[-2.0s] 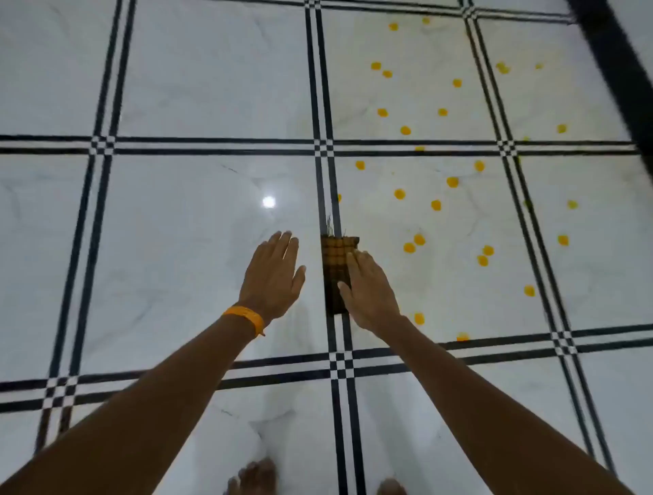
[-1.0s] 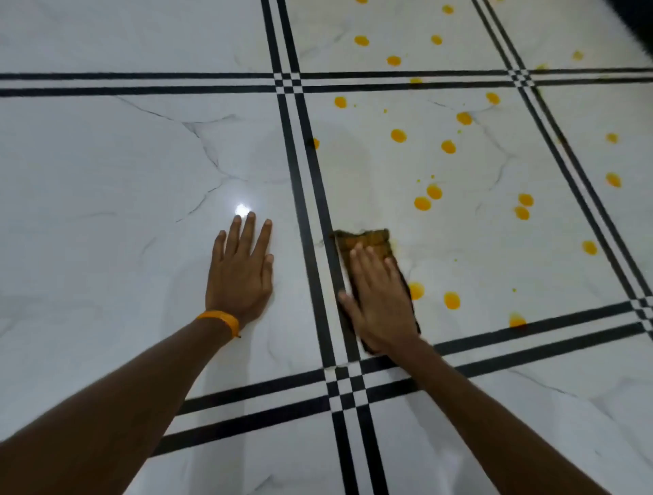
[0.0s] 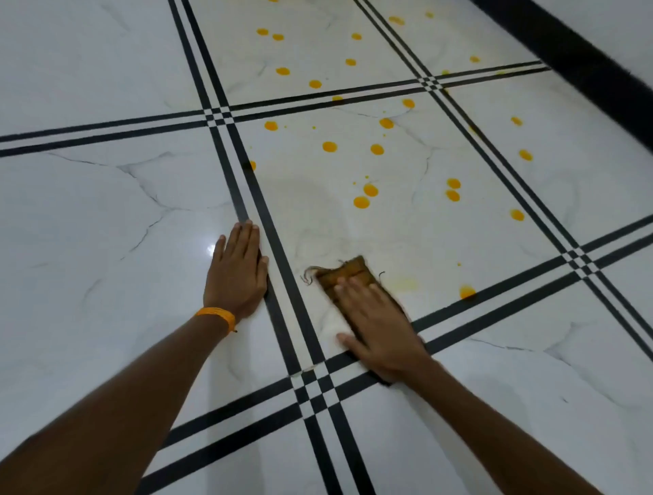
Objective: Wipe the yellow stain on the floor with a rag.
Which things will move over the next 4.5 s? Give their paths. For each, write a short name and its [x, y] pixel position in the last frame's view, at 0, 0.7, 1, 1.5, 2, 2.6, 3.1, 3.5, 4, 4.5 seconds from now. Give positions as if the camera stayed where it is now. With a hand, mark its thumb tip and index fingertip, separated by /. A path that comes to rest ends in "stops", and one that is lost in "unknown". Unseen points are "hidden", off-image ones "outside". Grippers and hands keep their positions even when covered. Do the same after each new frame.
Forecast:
brown and black plaid rag: [367, 316] [438, 310] [419, 265] [417, 276] [503, 283] [516, 294] [553, 245] [512, 269] [550, 257] [520, 215]
left hand: [262, 256]/[253, 226] [319, 260]/[299, 230] [318, 259]/[300, 227] [320, 258]/[303, 226] [361, 254]/[351, 232] [424, 238]/[409, 209] [427, 236]/[410, 207] [426, 238]/[408, 210] [423, 218]/[416, 192] [420, 216]/[417, 191]
right hand: [339, 327]/[345, 283] [402, 309]/[416, 271] [383, 253]/[407, 229] [392, 287]/[391, 250] [475, 275]/[482, 249] [512, 272]/[518, 249] [588, 224]/[575, 220] [519, 299]/[511, 290] [533, 235]/[550, 229] [505, 196]/[518, 190]

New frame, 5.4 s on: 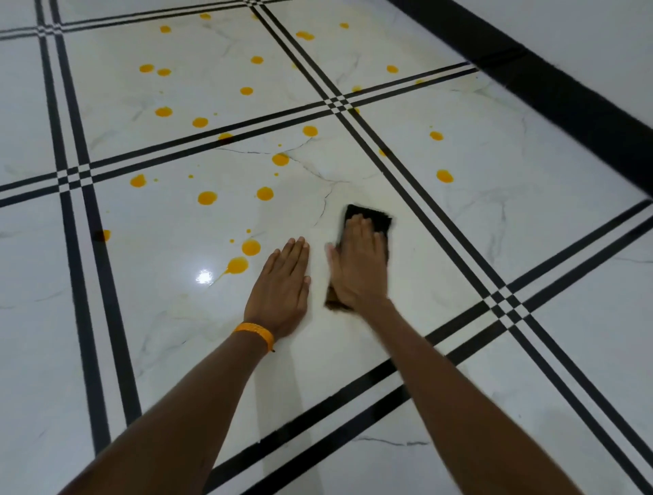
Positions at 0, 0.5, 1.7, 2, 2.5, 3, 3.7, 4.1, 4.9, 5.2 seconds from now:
brown and black plaid rag: [359, 259] [351, 314] [452, 196] [475, 185] [461, 180] [456, 231] [463, 264] [393, 279] [233, 281] [264, 262]
left hand: [304, 277]/[304, 245] [304, 277]/[303, 245] [365, 212]/[354, 185] [364, 213]/[353, 185] [365, 213]/[353, 186] [367, 212]/[352, 187] [364, 261]/[349, 233] [214, 287]/[206, 262] [177, 268]/[172, 240] [176, 271]/[171, 242]
right hand: [335, 242]/[357, 225] [324, 310]/[334, 274] [437, 189]/[441, 173] [463, 174]/[473, 165] [447, 170]/[455, 160] [441, 225]/[448, 202] [442, 255]/[455, 232] [368, 275]/[375, 247] [207, 286]/[209, 250] [237, 264]/[245, 231]

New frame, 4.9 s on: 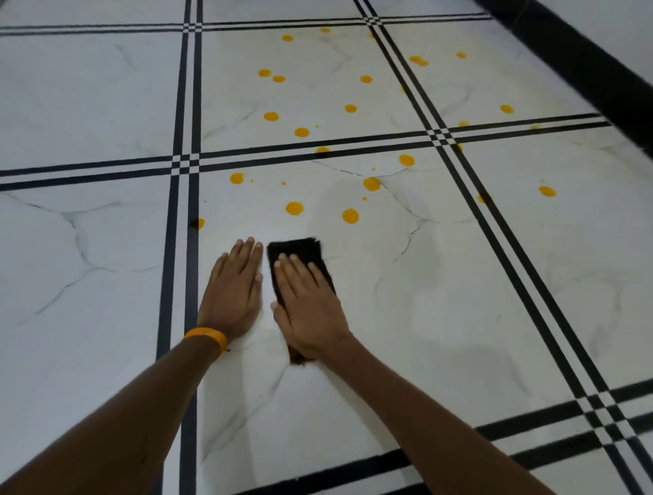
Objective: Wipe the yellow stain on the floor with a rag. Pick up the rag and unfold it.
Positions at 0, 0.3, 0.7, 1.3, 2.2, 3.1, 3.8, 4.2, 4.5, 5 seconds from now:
brown and black plaid rag: [303, 298] [337, 287] [425, 285] [481, 336] [496, 327] [556, 314] [571, 303] [588, 329] outside outside
left hand: [256, 272]/[256, 243] [254, 275]/[255, 245] [253, 275]/[254, 247] [385, 280]/[392, 251] [413, 249]/[420, 235] [563, 277]/[562, 269] [585, 238]/[560, 238] [643, 221]/[589, 228] outside outside
right hand: [279, 298]/[288, 262] [312, 283]/[325, 251] [402, 276]/[418, 250] [457, 339]/[449, 298] [511, 326]/[528, 321] [593, 288]/[572, 279] [613, 246]/[615, 248] outside outside outside

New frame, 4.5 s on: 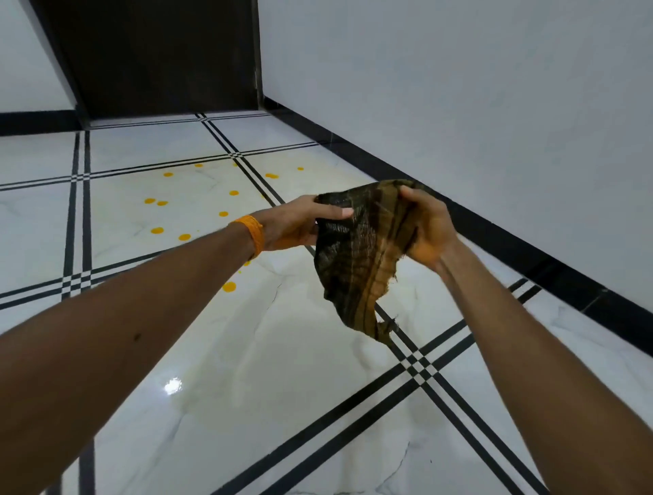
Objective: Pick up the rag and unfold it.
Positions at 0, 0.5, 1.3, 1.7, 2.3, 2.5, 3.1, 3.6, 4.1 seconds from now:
brown and black plaid rag: [362, 250] [334, 239] [352, 261] [362, 212] [358, 236] [352, 246] [351, 249] [352, 230] [349, 226]
left hand: [350, 216]/[354, 216] [328, 196]/[342, 222] [323, 241]/[324, 232] [331, 197]/[347, 141] [307, 193]/[317, 206] [309, 207]/[316, 208] [298, 213]/[306, 205] [297, 203]/[306, 191] [315, 212]/[318, 183]
right hand: [392, 192]/[370, 193] [347, 223]/[333, 212] [363, 246]/[355, 239] [394, 183]/[392, 180] [386, 201]/[382, 211] [391, 218]/[383, 210] [401, 213]/[398, 205] [406, 200]/[405, 193] [390, 214]/[395, 197]

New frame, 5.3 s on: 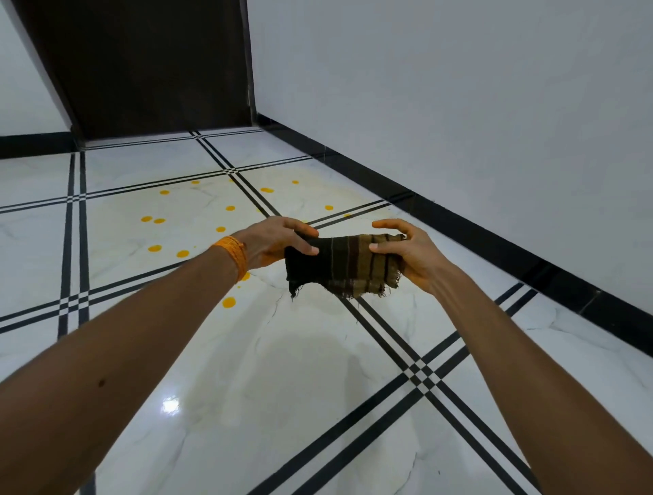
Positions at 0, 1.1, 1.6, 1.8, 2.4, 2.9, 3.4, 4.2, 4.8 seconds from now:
brown and black plaid rag: [343, 264] [350, 258] [339, 253] [336, 261] [331, 242] outside hidden outside outside
left hand: [314, 254]/[318, 237] [357, 262]/[358, 257] [352, 245]/[351, 233] [346, 252]/[345, 239] [333, 230]/[334, 217] outside unknown
right hand: [370, 251]/[371, 227] [361, 215]/[359, 197] [354, 241]/[331, 265] [340, 254]/[332, 259] [337, 234]/[337, 213] outside unknown

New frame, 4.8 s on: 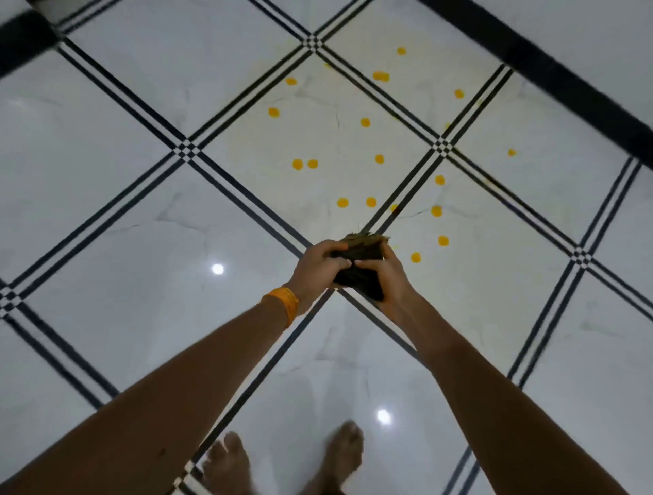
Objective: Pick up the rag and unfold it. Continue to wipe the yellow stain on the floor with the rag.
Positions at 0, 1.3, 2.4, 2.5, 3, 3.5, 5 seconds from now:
brown and black plaid rag: [360, 265] [336, 265] [392, 267] [378, 284] [401, 270] [431, 258] [357, 217]
left hand: [344, 265]/[347, 250] [305, 229]/[304, 208] [345, 238]/[345, 217] [345, 237]/[345, 217] [345, 237]/[345, 216] [345, 237]/[345, 216] [315, 206]/[309, 186]
right hand: [357, 272]/[356, 246] [328, 257]/[341, 239] [384, 256]/[403, 245] [370, 276]/[383, 257] [393, 261]/[407, 245] [422, 246]/[441, 237] [346, 210]/[354, 191]

